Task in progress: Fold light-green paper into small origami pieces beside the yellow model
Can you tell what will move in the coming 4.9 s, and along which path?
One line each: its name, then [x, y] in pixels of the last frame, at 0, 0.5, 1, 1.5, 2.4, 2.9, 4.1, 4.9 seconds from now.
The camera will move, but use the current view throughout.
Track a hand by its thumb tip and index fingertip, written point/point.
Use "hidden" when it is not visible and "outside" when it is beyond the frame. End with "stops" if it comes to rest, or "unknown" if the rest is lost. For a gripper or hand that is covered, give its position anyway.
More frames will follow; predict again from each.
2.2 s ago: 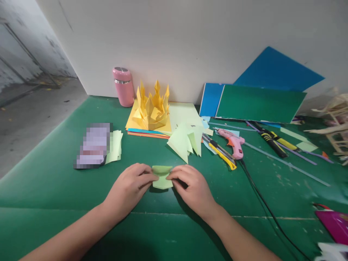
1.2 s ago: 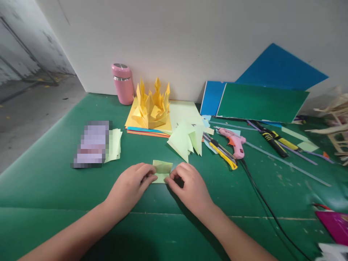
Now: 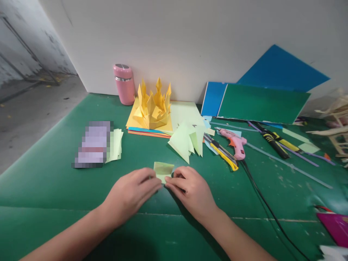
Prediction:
small folded light-green paper: [163, 173] [163, 173] [163, 172] [163, 173] [164, 174] [165, 178] [167, 181] [164, 182]
left hand: [159, 183]/[161, 187] [159, 197]/[166, 187] [158, 200]/[168, 185] [157, 197]/[163, 194] [155, 198]/[167, 190] [153, 189]/[158, 194] [159, 194]/[155, 195] [162, 196]/[160, 197]
right hand: [167, 181]/[165, 184] [168, 179]/[165, 185] [168, 180]/[166, 186] [168, 183]/[164, 183] [173, 181]/[166, 174] [180, 182]/[167, 174] [182, 173]/[168, 176] [169, 192]/[166, 194]

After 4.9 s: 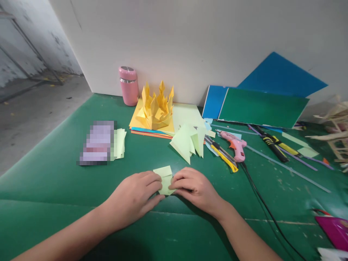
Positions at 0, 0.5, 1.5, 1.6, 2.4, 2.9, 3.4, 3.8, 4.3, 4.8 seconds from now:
left hand: [164, 194]/[162, 195] [160, 184]/[159, 189] [158, 178]/[160, 181] [158, 178]/[163, 182] [154, 185]/[159, 192] [163, 191]/[166, 188] [162, 193]/[163, 192] [162, 198]/[169, 189] [151, 193]/[159, 203] [157, 176]/[159, 173]
right hand: [170, 190]/[167, 192] [172, 180]/[171, 180] [172, 179]/[171, 177] [171, 178]/[169, 183] [172, 180]/[166, 184] [172, 181]/[165, 183] [172, 188]/[167, 188] [176, 183]/[182, 197] [176, 182]/[184, 199] [167, 178]/[160, 167]

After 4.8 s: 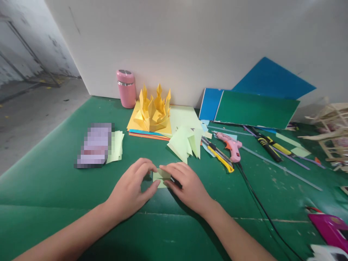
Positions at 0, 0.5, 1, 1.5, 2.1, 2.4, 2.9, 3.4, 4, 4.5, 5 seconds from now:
small folded light-green paper: [162, 178] [163, 174] [162, 179] [158, 186] [157, 178] [157, 181] [157, 184] [158, 185] stops
left hand: [154, 178]/[157, 174] [156, 179]/[156, 167] [160, 187]/[153, 193] [157, 191]/[159, 182] [153, 177]/[151, 163] [155, 177]/[154, 167] [151, 182]/[157, 174] [154, 178]/[155, 171] [159, 180]/[159, 175] [157, 180]/[157, 176] [157, 180]/[155, 174]
right hand: [165, 179]/[157, 168] [173, 165]/[170, 159] [170, 180]/[161, 164] [167, 183]/[161, 179] [171, 181]/[159, 177] [170, 180]/[158, 181] [166, 178]/[161, 179] [166, 179]/[162, 181] [164, 175]/[163, 177] [165, 178]/[162, 179] [165, 180]/[163, 181]

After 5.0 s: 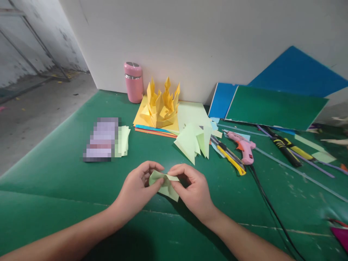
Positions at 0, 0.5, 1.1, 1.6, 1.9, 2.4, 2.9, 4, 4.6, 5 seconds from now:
small folded light-green paper: [165, 184] [164, 181] [166, 183] [158, 172] [159, 172] [159, 179] [162, 171] stops
left hand: [163, 178]/[161, 171] [162, 180]/[162, 175] [163, 180]/[159, 172] [157, 168]/[148, 162] [158, 167]/[149, 161] [162, 177]/[155, 165] [161, 173]/[153, 166] [161, 170]/[151, 157] [161, 172]/[152, 158] [162, 174]/[153, 159]
right hand: [172, 179]/[169, 179] [170, 181]/[168, 170] [174, 178]/[177, 167] [166, 179]/[167, 166] [167, 175]/[170, 173] [173, 176]/[168, 180] [176, 169]/[178, 175] [169, 179]/[165, 182] [169, 179]/[164, 184] [167, 182]/[164, 187]

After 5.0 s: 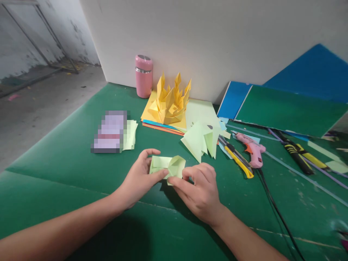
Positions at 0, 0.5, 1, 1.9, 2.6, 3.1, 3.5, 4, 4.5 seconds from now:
small folded light-green paper: [168, 168] [167, 172] [168, 170] [170, 174] [171, 177] [172, 179] [170, 180] [170, 181] [168, 179]
left hand: [170, 169]/[160, 154] [170, 171]/[161, 154] [169, 173]/[162, 155] [167, 173]/[162, 154] [168, 175]/[164, 160] [168, 176]/[165, 161] [167, 178]/[166, 162] [167, 179]/[165, 163] [167, 175]/[163, 162]
right hand: [175, 177]/[170, 182] [175, 177]/[169, 177] [174, 177]/[174, 184] [176, 187]/[178, 165] [177, 173]/[174, 176] [176, 173]/[173, 176] [175, 175]/[175, 176] [175, 176]/[174, 180] [177, 175]/[171, 174]

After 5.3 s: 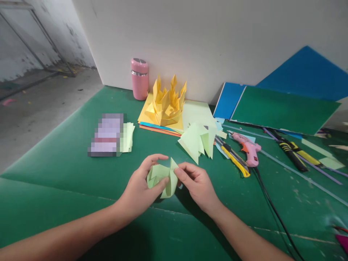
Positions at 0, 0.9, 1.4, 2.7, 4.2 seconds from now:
small folded light-green paper: [164, 179] [168, 185] [163, 174] [170, 182] [169, 182]
left hand: [166, 177]/[166, 160] [173, 182]/[164, 173] [167, 166]/[156, 159] [173, 171]/[167, 171] [171, 167]/[163, 172]
right hand: [174, 168]/[175, 179] [171, 174]/[171, 178] [170, 175]/[174, 184] [180, 168]/[181, 176] [177, 167]/[179, 174]

